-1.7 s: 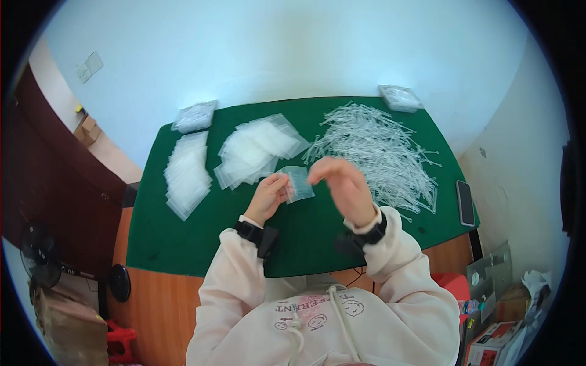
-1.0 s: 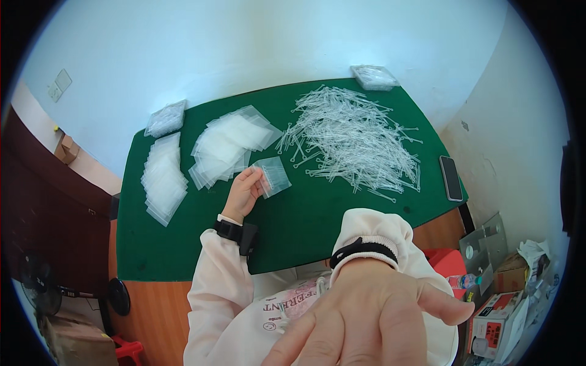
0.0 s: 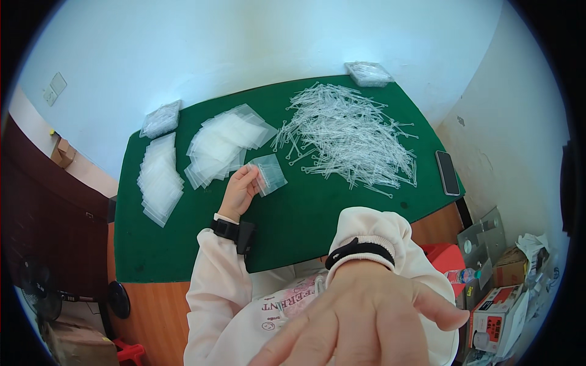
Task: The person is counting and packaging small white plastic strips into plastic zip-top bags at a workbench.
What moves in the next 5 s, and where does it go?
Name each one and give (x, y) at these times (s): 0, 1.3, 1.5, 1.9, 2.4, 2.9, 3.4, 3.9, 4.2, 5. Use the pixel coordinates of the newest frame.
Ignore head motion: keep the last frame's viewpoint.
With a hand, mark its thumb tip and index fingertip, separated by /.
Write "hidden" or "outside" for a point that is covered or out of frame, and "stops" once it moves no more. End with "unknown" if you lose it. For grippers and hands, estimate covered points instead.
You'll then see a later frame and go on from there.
clear zip-top bag of white plastic strips: (267, 175) (260, 177) (269, 180) (279, 190) (284, 204) (284, 206) (292, 205) (288, 196) (285, 204) (285, 196)
left hand: (253, 168)/(258, 169) (250, 170)/(257, 170) (259, 172)/(267, 176) (245, 162)/(259, 164) (278, 183)/(278, 183) (275, 185)/(273, 185) (280, 186)/(277, 185) (274, 183)/(272, 181) (277, 186)/(274, 184) (269, 180)/(267, 180)
right hand: (492, 299)/outside (277, 201)/(267, 170) (283, 185)/(277, 171) (287, 177)/(284, 181) (287, 177)/(286, 180) (287, 180)/(288, 181) (287, 184)/(289, 182) (293, 175)/(295, 173) (289, 180)/(291, 178) (295, 175)/(296, 173)

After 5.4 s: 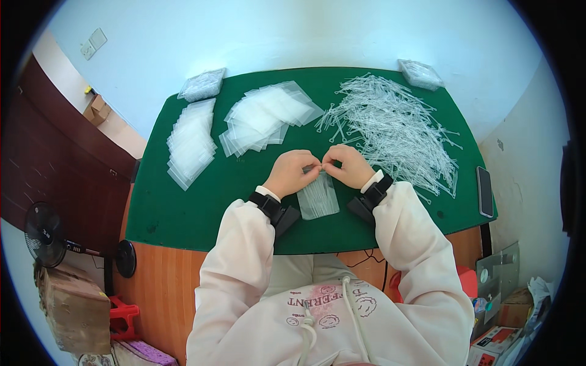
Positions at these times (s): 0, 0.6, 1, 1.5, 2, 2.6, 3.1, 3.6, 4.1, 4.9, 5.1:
clear zip-top bag of white plastic strips: (318, 193) (328, 191) (330, 178) (326, 185) (322, 184) (320, 190) (320, 182) (318, 181) (315, 194) (321, 192) (318, 179)
left hand: (317, 169)/(316, 167) (317, 168)/(314, 167) (311, 160)/(308, 160) (317, 164)/(320, 154) (317, 166)/(317, 168) (317, 167)/(315, 172) (309, 162)/(307, 162) (308, 161)/(305, 160) (315, 170)/(313, 168) (316, 171)/(311, 169) (313, 162)/(309, 162)
right hand: (327, 166)/(329, 164) (326, 167)/(327, 165) (339, 153)/(340, 152) (332, 154)/(331, 157) (329, 154)/(326, 156) (325, 161)/(326, 165) (328, 160)/(330, 162) (331, 161)/(332, 160) (324, 168)/(325, 167) (326, 165)/(328, 165) (325, 163)/(328, 164)

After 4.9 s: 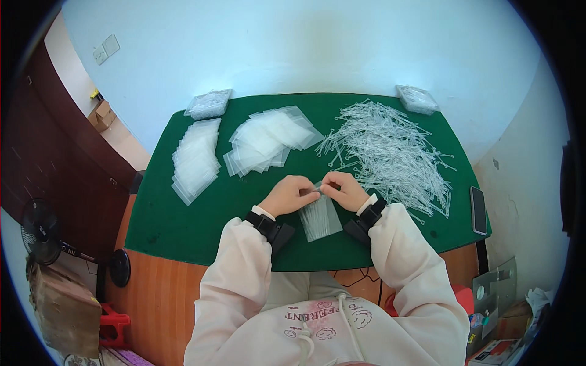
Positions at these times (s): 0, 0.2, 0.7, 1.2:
clear zip-top bag of white plastic strips: (320, 213) (316, 200) (319, 173) (310, 166)
left hand: (315, 193)/(311, 191) (313, 184)/(308, 184) (302, 168)/(302, 171) (293, 162)/(294, 167)
right hand: (324, 187)/(327, 188) (324, 185)/(326, 186) (340, 165)/(341, 168) (331, 175)/(334, 178)

